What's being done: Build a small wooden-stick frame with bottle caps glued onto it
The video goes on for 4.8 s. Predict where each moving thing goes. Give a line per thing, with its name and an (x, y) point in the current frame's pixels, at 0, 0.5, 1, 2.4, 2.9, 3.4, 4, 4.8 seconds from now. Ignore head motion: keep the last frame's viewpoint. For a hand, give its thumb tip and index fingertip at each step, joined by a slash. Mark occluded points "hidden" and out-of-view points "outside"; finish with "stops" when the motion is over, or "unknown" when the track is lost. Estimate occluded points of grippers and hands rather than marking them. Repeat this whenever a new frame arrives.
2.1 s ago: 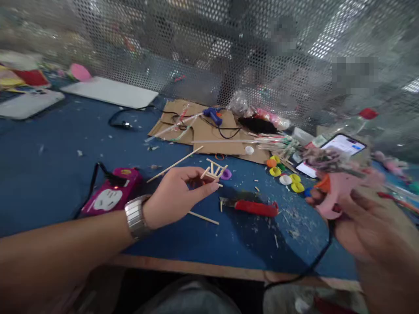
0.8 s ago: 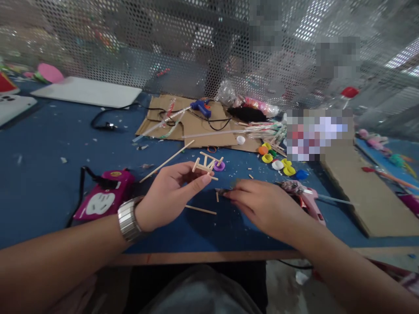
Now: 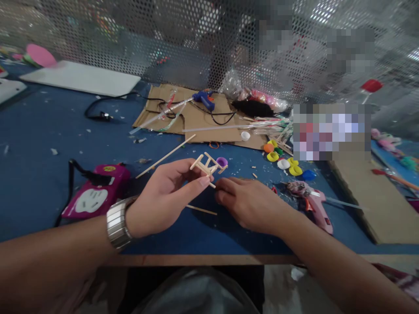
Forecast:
wooden stick frame: (207, 167) (204, 165) (210, 167) (216, 183) stops
left hand: (214, 178)/(212, 183) (215, 177)/(211, 179) (216, 180)/(217, 184) (212, 195)/(215, 201) (212, 195)/(215, 203) stops
right hand: (220, 200)/(218, 200) (221, 197)/(218, 203) (238, 179)/(231, 176) (229, 198)/(234, 190) (228, 201)/(233, 194) (228, 200)/(231, 194) (227, 201)/(232, 193) (226, 206)/(232, 193)

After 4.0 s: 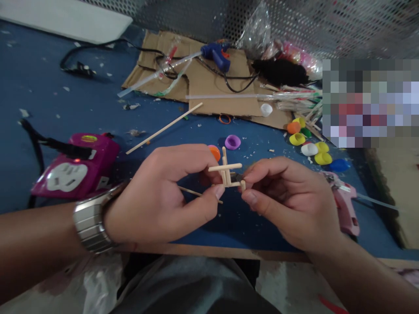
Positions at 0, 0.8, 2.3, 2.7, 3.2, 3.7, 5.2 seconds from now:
left hand: (220, 185)/(223, 196) (221, 186)/(225, 195) (220, 187)/(225, 196) (220, 187)/(222, 198) (221, 184)/(215, 198) stops
right hand: (238, 193)/(246, 183) (235, 198)/(247, 183) (237, 193)/(241, 185) (237, 195)/(242, 186) (235, 192)/(241, 183) (234, 192)/(239, 182) (238, 187)/(239, 180)

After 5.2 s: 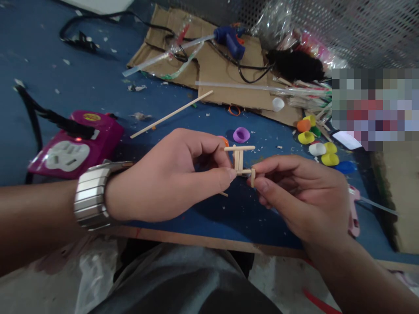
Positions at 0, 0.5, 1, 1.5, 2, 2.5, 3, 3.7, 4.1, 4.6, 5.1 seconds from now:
wooden stick frame: (239, 160) (239, 159) (239, 160) (239, 160) (239, 159) (237, 157) (239, 133) (249, 146) (250, 158) stops
short wooden stick piece: (253, 177) (253, 178) (253, 178) (254, 178) (254, 178) (255, 174) (258, 149) (270, 154) (273, 172) (274, 167) (273, 167)
left hand: (233, 171)/(226, 187) (233, 172)/(226, 187) (237, 172)/(229, 188) (238, 173)/(228, 190) (236, 172)/(228, 187) (242, 168)/(233, 185) (246, 146)/(229, 159) (259, 168)/(246, 171) (254, 182)/(254, 184) stops
right hand: (247, 179)/(249, 171) (248, 180)/(250, 171) (248, 182)/(251, 173) (248, 181)/(251, 172) (250, 182)/(252, 171) (266, 170)/(260, 165) (248, 178)/(243, 174) (252, 178)/(245, 163) (253, 173)/(248, 174) (253, 175)/(249, 171) (258, 173)/(262, 178)

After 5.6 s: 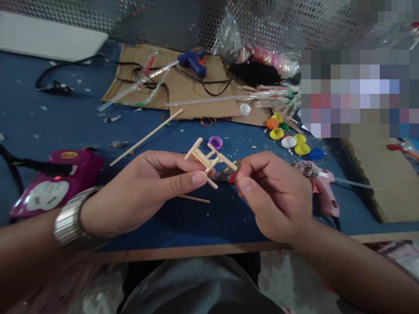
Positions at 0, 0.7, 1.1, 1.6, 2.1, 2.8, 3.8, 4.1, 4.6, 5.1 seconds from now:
wooden stick frame: (208, 160) (184, 129) (195, 140) (208, 162) (213, 171) (214, 172) (214, 170) (210, 164) (202, 155) (218, 182)
short wooden stick piece: (228, 162) (200, 125) (210, 138) (228, 166) (234, 178) (236, 178) (236, 178) (232, 168) (221, 158) (235, 201)
left hand: (218, 178)/(210, 178) (198, 147)/(190, 151) (202, 156)/(193, 160) (214, 182)/(209, 187) (219, 192)/(218, 197) (223, 195)/(220, 199) (219, 192)/(218, 195) (218, 185)/(210, 184) (212, 176)/(201, 178) (222, 199)/(214, 207)
right hand: (236, 180)/(239, 187) (236, 178)/(239, 188) (239, 161)/(236, 166) (223, 178)/(224, 169) (222, 182)/(222, 180) (226, 181)/(229, 184) (226, 189)/(225, 189) (228, 191)/(228, 193) (244, 161)/(242, 184) (224, 169)/(231, 186)

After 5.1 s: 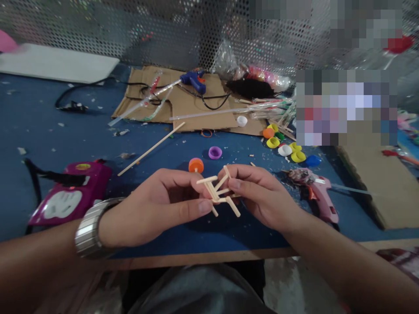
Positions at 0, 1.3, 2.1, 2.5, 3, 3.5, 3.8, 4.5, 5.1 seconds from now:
wooden stick frame: (218, 189) (247, 165) (248, 163) (232, 165) (216, 179) (219, 186) (215, 175) stops
short wooden stick piece: (234, 207) (266, 177) (265, 177) (243, 182) (224, 200) (226, 207) (223, 192) stops
left hand: (222, 205)/(215, 213) (202, 164)/(194, 187) (186, 151)/(181, 139) (206, 176)/(204, 168) (211, 186)/(204, 190) (212, 193)/(198, 196) (208, 184)/(194, 185) (214, 191)/(200, 192) (212, 189)/(200, 192)
right hand: (223, 178)/(230, 193) (247, 158)/(250, 171) (248, 159)/(248, 169) (240, 161)/(238, 169) (224, 174)/(226, 185) (221, 181)/(221, 174) (230, 181)/(229, 189) (223, 188)/(226, 197) (222, 190)/(222, 193)

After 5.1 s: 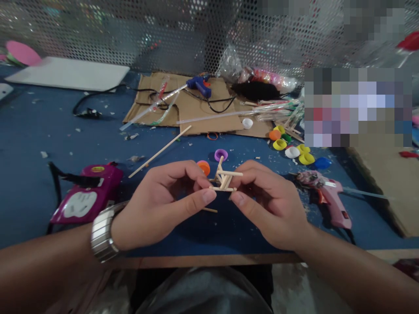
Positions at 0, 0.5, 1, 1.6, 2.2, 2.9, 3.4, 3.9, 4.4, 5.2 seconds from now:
wooden stick frame: (225, 179) (225, 179) (225, 179) (229, 185) (232, 177) (235, 165) (230, 169) (226, 175) stops
orange and pink bottle-cap wheel: (204, 167) (204, 167) (204, 167) (204, 167) (204, 167) (212, 176) stops
left hand: (219, 191)/(208, 194) (219, 196)/(209, 196) (216, 192)/(207, 196) (220, 200)/(214, 197) (201, 176)/(200, 156) (203, 180)/(208, 169) (200, 181)/(206, 167) stops
right hand: (229, 192)/(230, 195) (231, 191)/(231, 196) (236, 190)/(229, 189) (235, 187)/(236, 190) (238, 172)/(233, 172) (243, 164)/(244, 165) (238, 168)/(236, 158) (233, 177)/(235, 165) stops

